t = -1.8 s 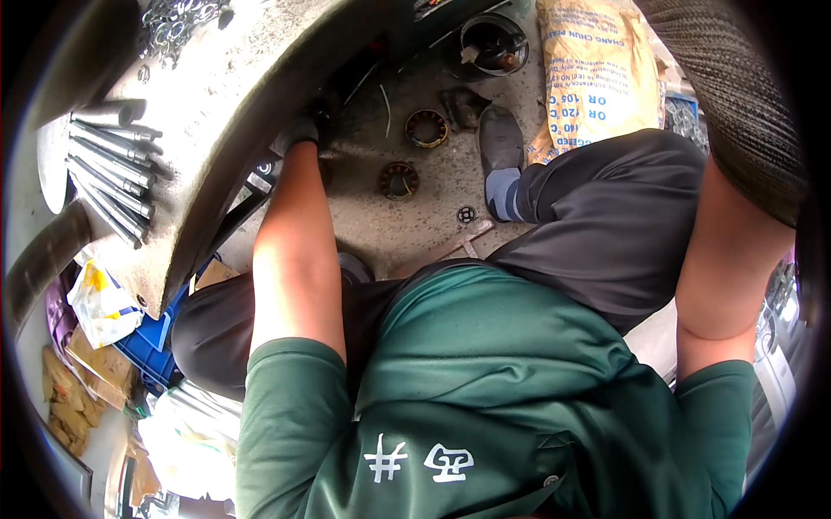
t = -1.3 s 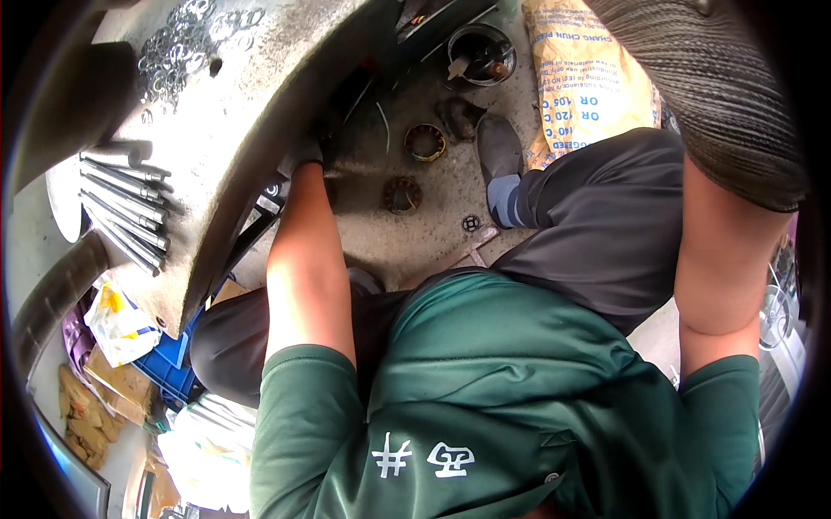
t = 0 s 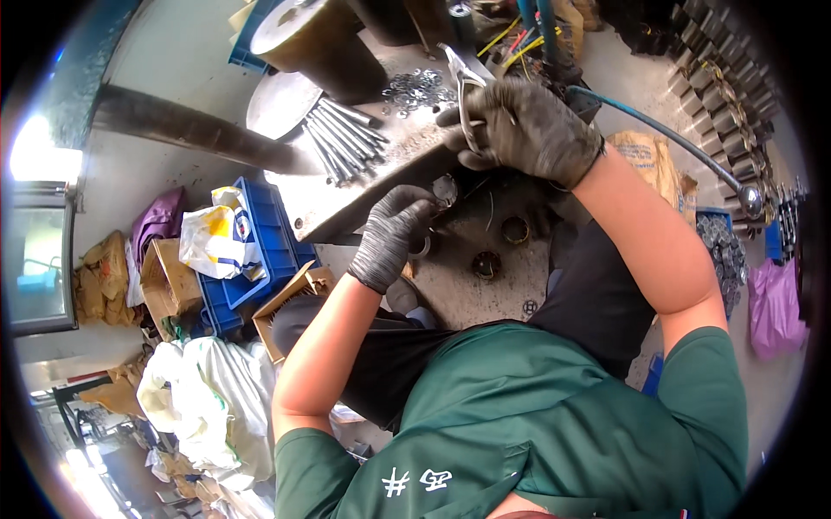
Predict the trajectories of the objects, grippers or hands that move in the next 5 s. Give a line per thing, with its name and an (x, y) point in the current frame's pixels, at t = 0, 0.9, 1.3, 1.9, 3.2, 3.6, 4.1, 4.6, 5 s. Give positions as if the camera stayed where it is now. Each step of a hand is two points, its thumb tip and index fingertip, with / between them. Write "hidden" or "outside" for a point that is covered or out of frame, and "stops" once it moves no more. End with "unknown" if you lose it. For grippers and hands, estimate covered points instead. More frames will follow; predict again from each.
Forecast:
metal snap-ring pliers: (465, 88) (413, 174) (412, 175) (413, 174) (467, 107) (441, 105) (429, 125) (452, 144) (431, 179)
steel shaft rod: (321, 154) (321, 154) (321, 154) (321, 154) (322, 157) (292, 158) (359, 157) (381, 164) (388, 161)
left hand: (427, 207)/(429, 202) (367, 184)/(368, 183) (370, 184)/(369, 179) (373, 183)/(371, 180) (321, 162)/(306, 147) (305, 159)/(316, 140) (359, 176)/(363, 166) (367, 178)/(382, 167) (371, 187)/(394, 162)
right hand: (470, 101)/(452, 106) (460, 180)/(409, 156) (461, 179)/(408, 157) (457, 181)/(410, 156) (469, 122)/(447, 91) (466, 130)/(444, 96) (455, 155)/(427, 118) (486, 168)/(444, 140) (469, 200)/(423, 167)

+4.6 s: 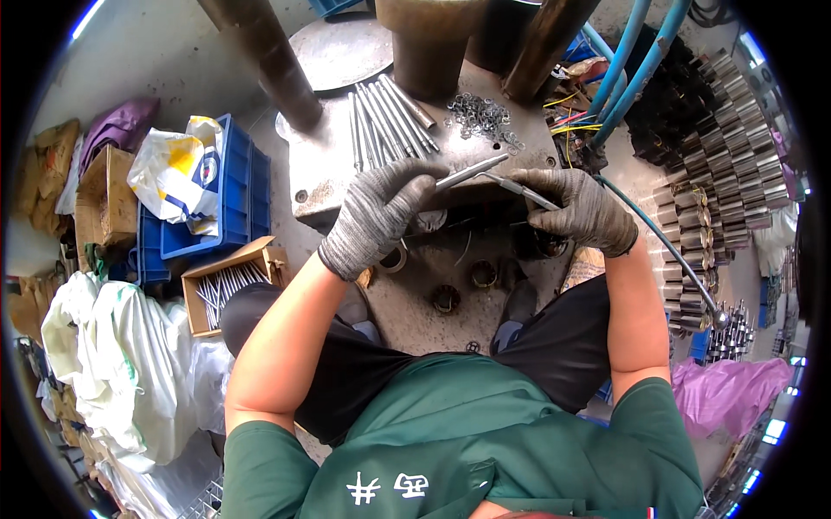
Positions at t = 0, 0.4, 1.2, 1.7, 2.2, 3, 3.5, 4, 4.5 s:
metal snap-ring pliers: (514, 188) (481, 210) (477, 213) (492, 195) (521, 173) (540, 174) (525, 170) (478, 183) (477, 183)
steel shaft rod: (457, 178) (467, 179) (460, 179) (432, 160) (423, 157) (433, 166) (474, 177) (407, 156) (408, 157)
left hand: (431, 184)/(441, 178) (430, 195)/(457, 179) (424, 195)/(452, 170) (408, 170)/(433, 153) (431, 181)/(439, 152) (441, 193)/(451, 176) (484, 197)/(480, 186) (434, 164)/(433, 168) (436, 173)/(429, 170)
right hand: (536, 222)/(507, 181) (510, 245)/(476, 195) (503, 245)/(471, 195) (502, 236)/(483, 199) (523, 180)/(525, 157) (530, 180)/(537, 178) (496, 197)/(502, 185) (514, 210)/(485, 164) (515, 203)/(483, 167)

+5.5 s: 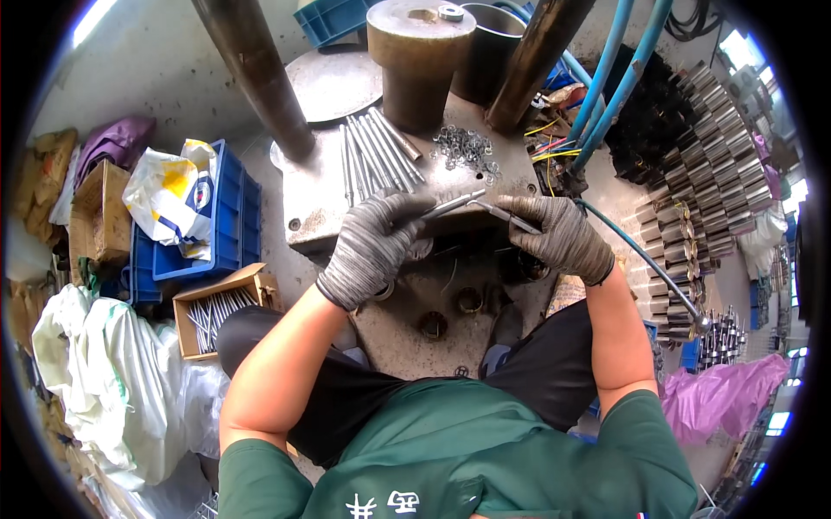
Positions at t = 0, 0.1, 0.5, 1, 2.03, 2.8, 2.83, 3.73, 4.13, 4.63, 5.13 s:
metal snap-ring pliers: (503, 214) (494, 223) (480, 241) (477, 244) (530, 169) (500, 211) (500, 208) (497, 196) (488, 189) stops
steel shaft rod: (435, 213) (440, 219) (447, 229) (431, 224) (308, 174) stops
steel shaft rod: (347, 165) (347, 165) (347, 165) (347, 165) (347, 165) (320, 176) (320, 176) (447, 201) (438, 192) (434, 205) (432, 213)
left hand: (418, 225)/(429, 203) (425, 230)/(436, 214) (438, 226)/(448, 226) (416, 210)/(441, 217) (339, 186)/(328, 168) (303, 152)/(295, 131) (309, 150)/(300, 131) (465, 218)/(463, 209) (457, 211)/(456, 204) stops
right hand: (515, 235)/(496, 202) (510, 246)/(488, 212) (502, 260)/(476, 226) (495, 274)/(463, 236) (528, 192)/(521, 169) (495, 212)/(496, 203) (497, 210)/(499, 202) (479, 207)/(473, 200) (471, 218)/(469, 207) (473, 208)/(473, 201) (471, 218)/(472, 205)

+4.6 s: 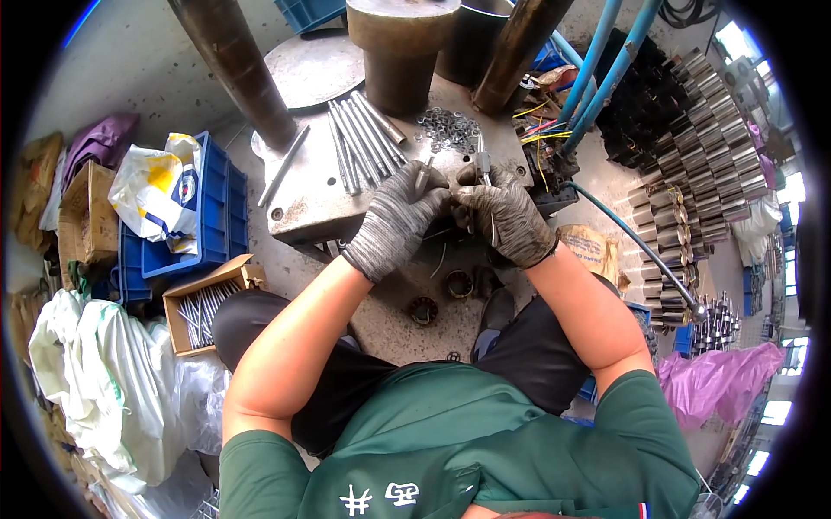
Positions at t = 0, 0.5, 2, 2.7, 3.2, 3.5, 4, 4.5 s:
metal snap-ring pliers: (484, 167) (480, 168) (448, 179) (444, 186) (458, 192) (476, 184) (451, 219) (455, 216)
steel shaft rod: (419, 189) (417, 197) (384, 205) (384, 209) (392, 205) (393, 200) (405, 213) (423, 196)
left hand: (446, 193)/(445, 190) (446, 194)/(444, 192) (402, 174)/(412, 176) (399, 177)/(399, 182) (419, 199)/(418, 168) (409, 200)/(416, 168) (433, 230)/(439, 180) (418, 203)/(430, 188)
right hand: (460, 192)/(460, 184) (458, 202)/(459, 188) (482, 200)/(455, 162) (477, 196)/(452, 171) (485, 211)/(463, 175) (493, 207)/(476, 168) (478, 240)/(451, 206) (480, 243)/(447, 202)

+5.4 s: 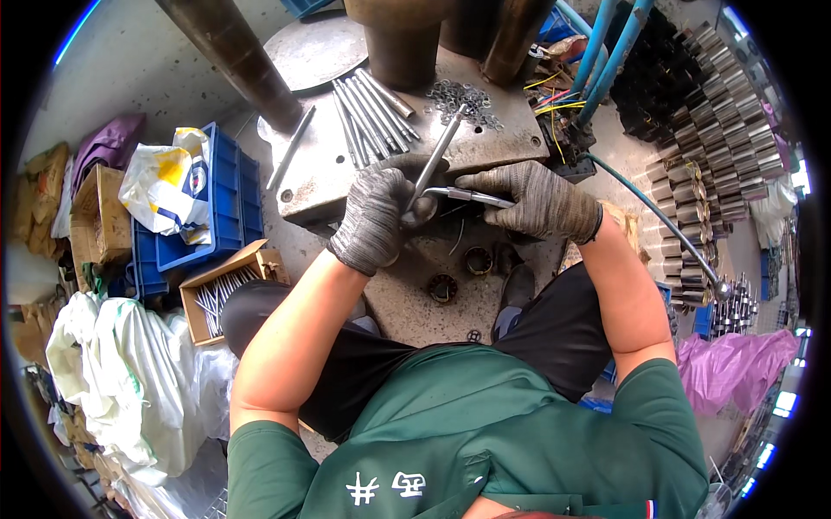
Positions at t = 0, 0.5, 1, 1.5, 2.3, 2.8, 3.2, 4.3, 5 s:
metal snap-ring pliers: (464, 195) (471, 179) (496, 154) (513, 157) (455, 161) (450, 166) (449, 166) (498, 165) (479, 194)
steel shaft rod: (435, 160) (410, 150) (398, 132) (405, 154) (381, 142) (379, 148) (378, 147) (421, 170) (438, 189)
left hand: (406, 186)/(435, 166) (396, 168)/(422, 150) (392, 150)/(408, 139) (420, 177)/(423, 159) (408, 151)/(410, 151) (407, 153)/(405, 152) (409, 154)/(403, 155) (411, 178)/(423, 154) (431, 183)/(440, 188)
right hand: (495, 218)/(460, 183) (486, 217)/(461, 188) (513, 160)/(508, 145) (504, 165)/(506, 158) (493, 195)/(465, 139) (494, 193)/(457, 154) (493, 190)/(452, 154) (515, 191)/(491, 154) (507, 214)/(476, 185)

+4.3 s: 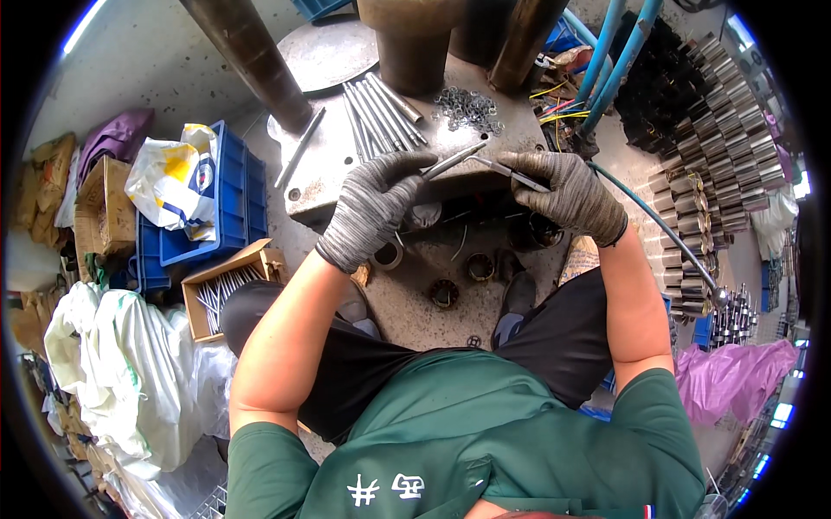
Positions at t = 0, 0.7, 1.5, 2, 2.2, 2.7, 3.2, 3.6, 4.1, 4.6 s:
metal snap-ring pliers: (505, 171) (486, 199) (509, 143) (527, 129) (522, 147) (452, 147) (478, 174) (515, 120) (526, 110) (543, 117)
steel shaft rod: (432, 171) (448, 191) (365, 147) (313, 139) stops
steel shaft rod: (355, 131) (355, 131) (355, 131) (355, 131) (355, 131) (355, 131) (337, 110) (400, 114) (460, 120) (460, 126)
left hand: (420, 180)/(433, 158) (440, 187)/(448, 192) (377, 158)/(386, 152) (320, 151)/(317, 143) (346, 143)/(335, 124) (364, 144)/(351, 116) (334, 126)/(338, 97) (413, 123)/(425, 119) (485, 131)/(480, 126) (482, 147)/(481, 139)
right hand: (521, 197)/(499, 160) (512, 220)/(483, 190) (518, 179)/(500, 148) (523, 165)/(518, 147) (523, 156)/(519, 139) (467, 157)/(459, 138) (477, 176)/(478, 162) (498, 132)/(504, 125) (495, 129)/(501, 121) (509, 131)/(516, 118)

